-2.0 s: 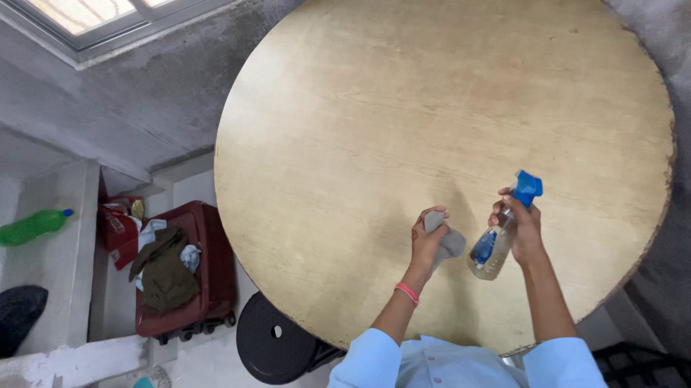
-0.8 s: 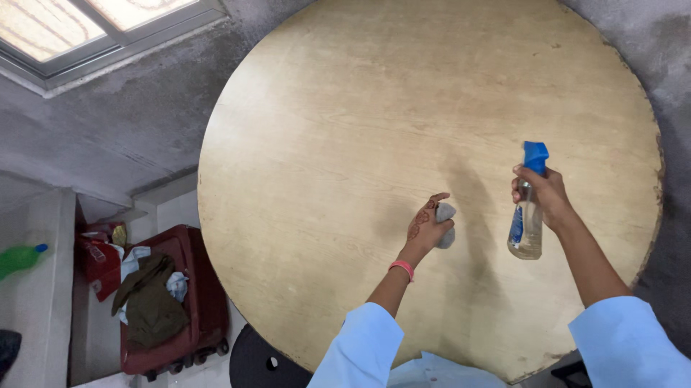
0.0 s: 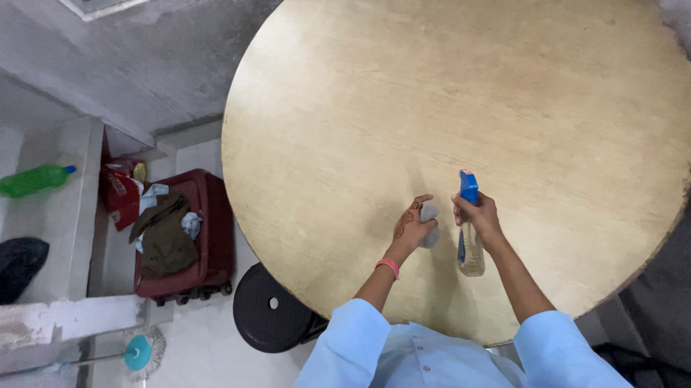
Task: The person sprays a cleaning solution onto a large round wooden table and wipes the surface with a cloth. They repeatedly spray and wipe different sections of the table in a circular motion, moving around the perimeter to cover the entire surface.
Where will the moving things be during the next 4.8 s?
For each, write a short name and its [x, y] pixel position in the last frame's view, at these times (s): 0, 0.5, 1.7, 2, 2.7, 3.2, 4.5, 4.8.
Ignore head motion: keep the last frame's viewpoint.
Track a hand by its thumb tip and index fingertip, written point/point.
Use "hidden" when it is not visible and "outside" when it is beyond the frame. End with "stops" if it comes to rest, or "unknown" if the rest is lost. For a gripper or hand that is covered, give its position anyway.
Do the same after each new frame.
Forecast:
clear spray bottle with blue nozzle: [470, 228] [434, 212] [412, 161] [423, 158] [399, 174] [364, 144] [451, 147] [453, 171]
grey cloth: [429, 225] [397, 219] [370, 182] [378, 183] [369, 184] [345, 166] [393, 165] [396, 184]
left hand: [436, 222]/[430, 196] [403, 216]/[397, 190] [374, 180]/[373, 156] [381, 182]/[380, 158] [373, 181]/[371, 158] [349, 163]/[344, 138] [396, 163]/[395, 136] [400, 179]/[397, 154]
right hand: [454, 197]/[456, 199] [415, 188]/[418, 188] [400, 134]/[405, 134] [416, 131]/[420, 133] [387, 149]/[390, 148] [348, 121]/[352, 122] [450, 115]/[454, 119] [450, 140]/[454, 140]

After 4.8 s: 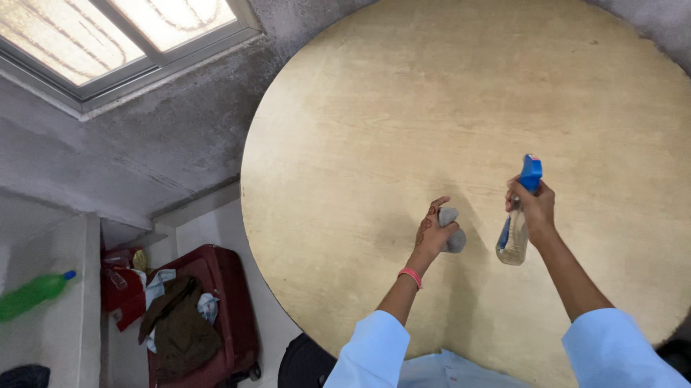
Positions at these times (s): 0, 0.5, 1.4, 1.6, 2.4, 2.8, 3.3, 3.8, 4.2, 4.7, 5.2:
clear spray bottle with blue nozzle: [519, 216] [461, 238] [381, 254] stops
grey cloth: [451, 230] [418, 251] [355, 226] [391, 201] [567, 225] [514, 239] [502, 224] [508, 213] [609, 206] [562, 185] [532, 178]
left hand: [456, 225]/[447, 198] [420, 245]/[410, 222] [349, 214]/[337, 205] [389, 187]/[373, 175] [501, 252]/[489, 237] [494, 252]/[486, 238] [483, 234]/[482, 220] [495, 222]/[495, 208] [514, 214]/[517, 196] [516, 207]/[514, 186] [518, 204]/[513, 184]
right hand: [509, 183]/[513, 183] [441, 217]/[448, 212] [411, 260]/[416, 208] [448, 221]/[463, 188] [580, 220]/[582, 208] [515, 260]/[510, 241] [499, 241]/[489, 216] [489, 224]/[487, 201] [585, 209]/[598, 190] [544, 199]/[547, 173] [510, 186]/[515, 164]

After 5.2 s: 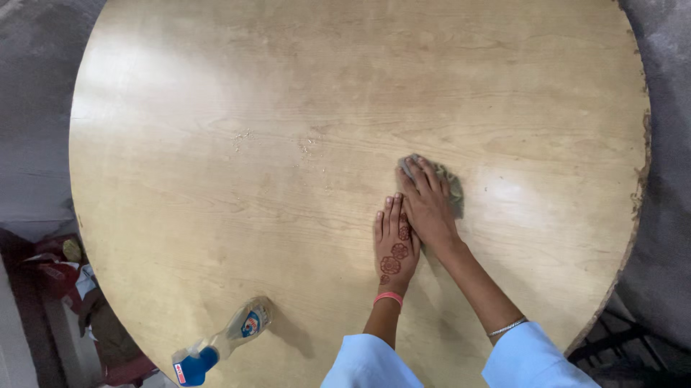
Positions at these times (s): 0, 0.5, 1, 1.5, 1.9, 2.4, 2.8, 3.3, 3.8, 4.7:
grey cloth: [430, 181] [552, 171] [479, 127] [447, 200] [540, 225] [575, 187] [621, 143] [615, 86] [667, 54] [610, 17]
left hand: [412, 225]/[403, 198] [412, 223]/[405, 196] [404, 217]/[398, 191] [404, 217]/[396, 189] [412, 220]/[400, 192] [489, 226]/[485, 192] [509, 182]/[500, 149] [553, 181]/[539, 150] [560, 172]/[545, 141] [507, 116]/[490, 86]
right hand: [406, 195]/[405, 165] [527, 181]/[546, 162] [458, 144]/[458, 118] [421, 214]/[428, 187] [513, 232]/[537, 205] [550, 196]/[577, 174] [596, 156]/[623, 128] [590, 114]/[606, 78] [646, 77]/[665, 47] [592, 41]/[602, 8]

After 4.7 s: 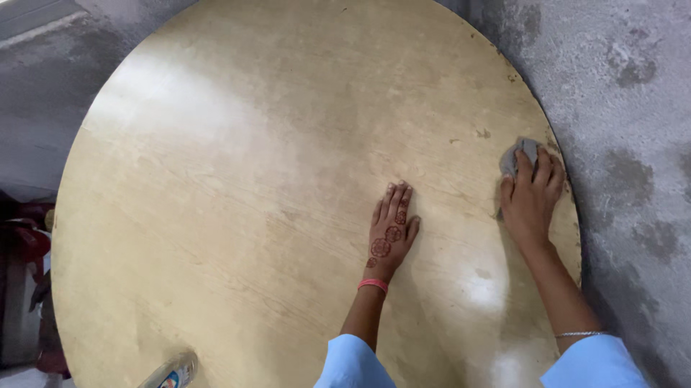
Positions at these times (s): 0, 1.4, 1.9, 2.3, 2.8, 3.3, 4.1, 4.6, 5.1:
grey cloth: [524, 164] [478, 113] [482, 104] [460, 51] [482, 103] [436, 151] [475, 159] [430, 166] [466, 90]
left hand: [417, 216]/[409, 186] [413, 209]/[404, 180] [413, 209]/[404, 178] [410, 211]/[398, 178] [410, 210]/[399, 177] [414, 209]/[404, 177] [421, 218]/[411, 184] [412, 209]/[405, 179] [412, 209]/[404, 181]
right hand: [507, 178]/[520, 154] [477, 128]/[492, 90] [472, 125]/[480, 93] [447, 75]/[453, 51] [474, 127]/[479, 100] [434, 180]/[429, 154] [470, 186]/[470, 161] [415, 191]/[418, 169] [458, 114]/[463, 90]

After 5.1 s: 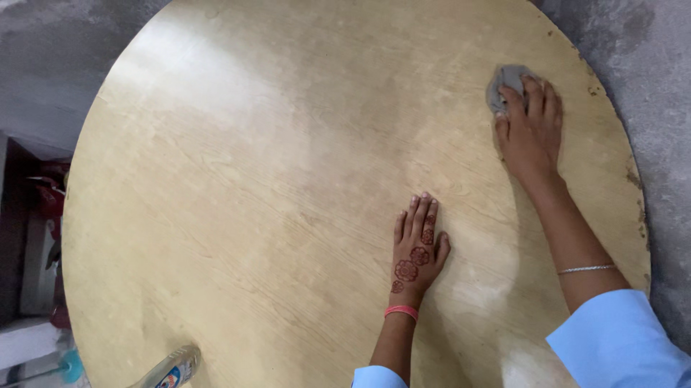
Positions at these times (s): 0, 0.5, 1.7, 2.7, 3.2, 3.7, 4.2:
grey cloth: [513, 91] [592, 157] [489, 192] [494, 264] [487, 259] [522, 339] [471, 272]
left hand: [442, 232]/[434, 200] [437, 210]/[427, 179] [351, 260]/[344, 234] [360, 269]/[360, 242] [365, 281]/[374, 258] [394, 311]/[402, 284] [389, 314]/[399, 288]
right hand: [500, 118]/[509, 90] [567, 180]/[587, 162] [466, 210]/[487, 194] [452, 268]/[487, 256] [465, 278]/[481, 254] [485, 337]/[514, 328] [449, 290]/[465, 266]

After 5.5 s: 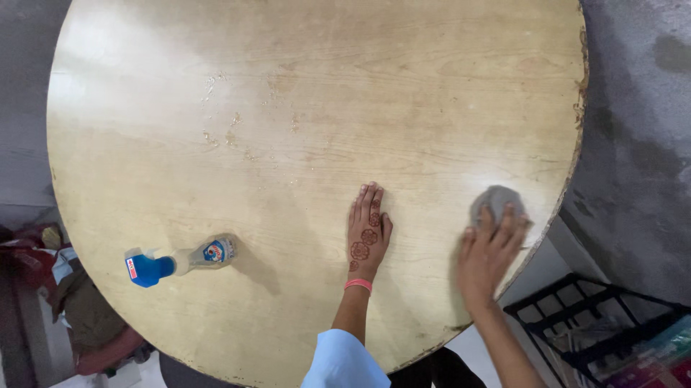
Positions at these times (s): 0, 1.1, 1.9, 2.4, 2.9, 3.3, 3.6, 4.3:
grey cloth: [498, 210] [353, 147] [305, 135] [286, 199] [291, 114] [244, 179] [233, 106] [203, 124]
left hand: [383, 213]/[380, 187] [303, 229]/[295, 208] [285, 222]/[275, 203] [267, 216]/[257, 199] [265, 209]/[251, 193] [257, 208]/[235, 196] [262, 208]/[241, 192] [248, 212]/[228, 194]
right hand: [469, 227]/[486, 207] [357, 173]/[346, 153] [316, 153]/[298, 140] [294, 216]/[279, 200] [294, 137]/[287, 121] [257, 201]/[239, 192] [236, 123]/[227, 113] [212, 137]/[200, 135]

